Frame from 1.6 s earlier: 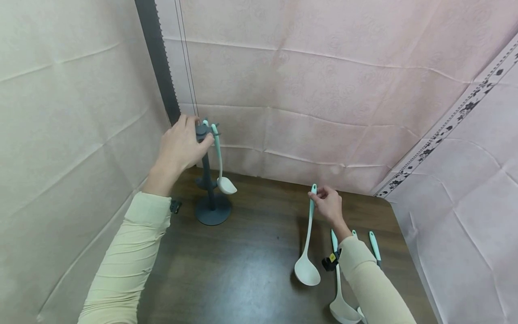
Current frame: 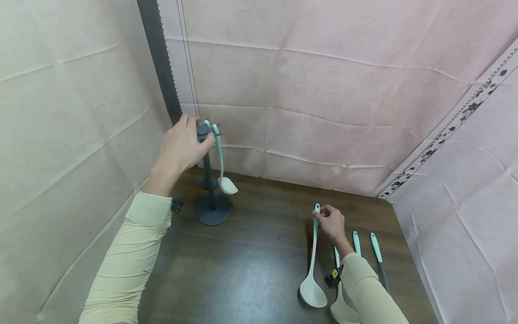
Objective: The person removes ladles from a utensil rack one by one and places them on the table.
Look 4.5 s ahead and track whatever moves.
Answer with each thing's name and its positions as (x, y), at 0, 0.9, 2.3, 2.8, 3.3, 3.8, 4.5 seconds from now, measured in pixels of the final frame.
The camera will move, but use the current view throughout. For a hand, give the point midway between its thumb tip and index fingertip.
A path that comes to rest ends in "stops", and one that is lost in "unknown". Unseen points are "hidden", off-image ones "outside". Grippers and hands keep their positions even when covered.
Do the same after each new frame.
right hand: (313, 212) (312, 215) (312, 217) (312, 220) (313, 222) (311, 226) (310, 229)

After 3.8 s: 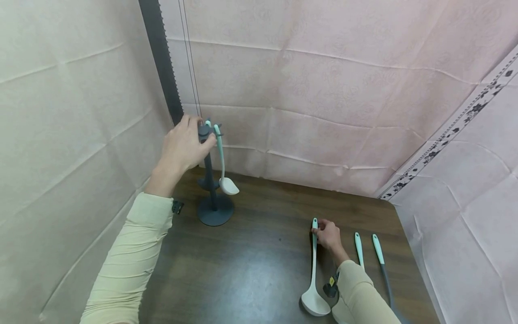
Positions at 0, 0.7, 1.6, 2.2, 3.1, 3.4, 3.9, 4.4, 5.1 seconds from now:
white ladle with mint handle: (313, 274) (312, 275) (312, 274) (317, 284) stops
right hand: (313, 227) (311, 230) (310, 229) (307, 221) (301, 202) unknown

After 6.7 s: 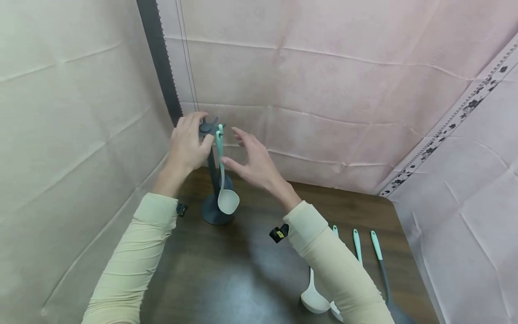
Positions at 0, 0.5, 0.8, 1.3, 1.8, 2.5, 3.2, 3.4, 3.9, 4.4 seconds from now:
white ladle with mint handle: (223, 176) (222, 176) (221, 176) (218, 180) (227, 184) (235, 184) (240, 185) (241, 185) (250, 189) (259, 190)
right hand: (225, 143) (216, 142) (215, 142) (214, 144) (216, 144) (221, 144) (230, 143) (231, 143) (238, 148) (249, 150)

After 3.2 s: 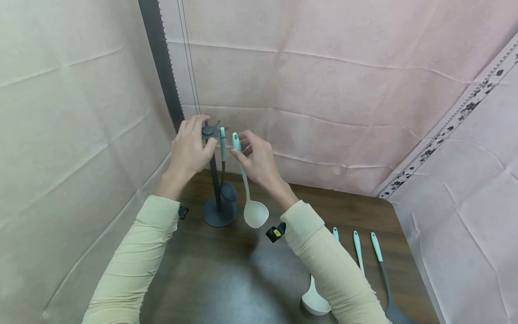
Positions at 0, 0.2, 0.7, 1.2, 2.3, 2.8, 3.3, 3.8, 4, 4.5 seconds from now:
white ladle with mint handle: (246, 186) (248, 187) (255, 191) (265, 192) (277, 197) (279, 202) (281, 207) (281, 215) (281, 217) (281, 224)
right hand: (232, 145) (233, 145) (240, 150) (251, 152) (270, 155) (276, 160) (279, 165) (281, 169) (282, 172) (283, 177)

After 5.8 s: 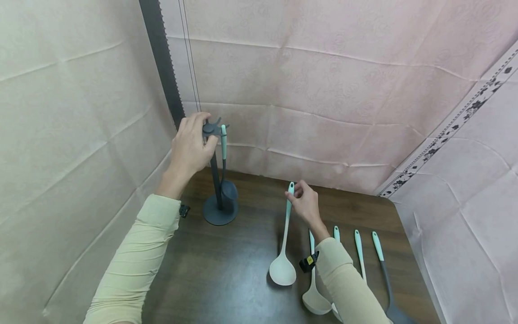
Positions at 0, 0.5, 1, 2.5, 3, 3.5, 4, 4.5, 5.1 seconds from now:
white ladle with mint handle: (285, 240) (286, 248) (286, 254) (285, 261) (286, 264) stops
right hand: (288, 192) (288, 199) (288, 205) (286, 212) (286, 215) (286, 219) stops

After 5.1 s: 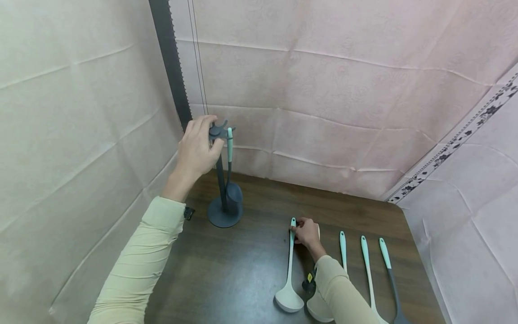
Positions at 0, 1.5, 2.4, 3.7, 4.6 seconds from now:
right hand: (291, 224) (295, 203) unknown

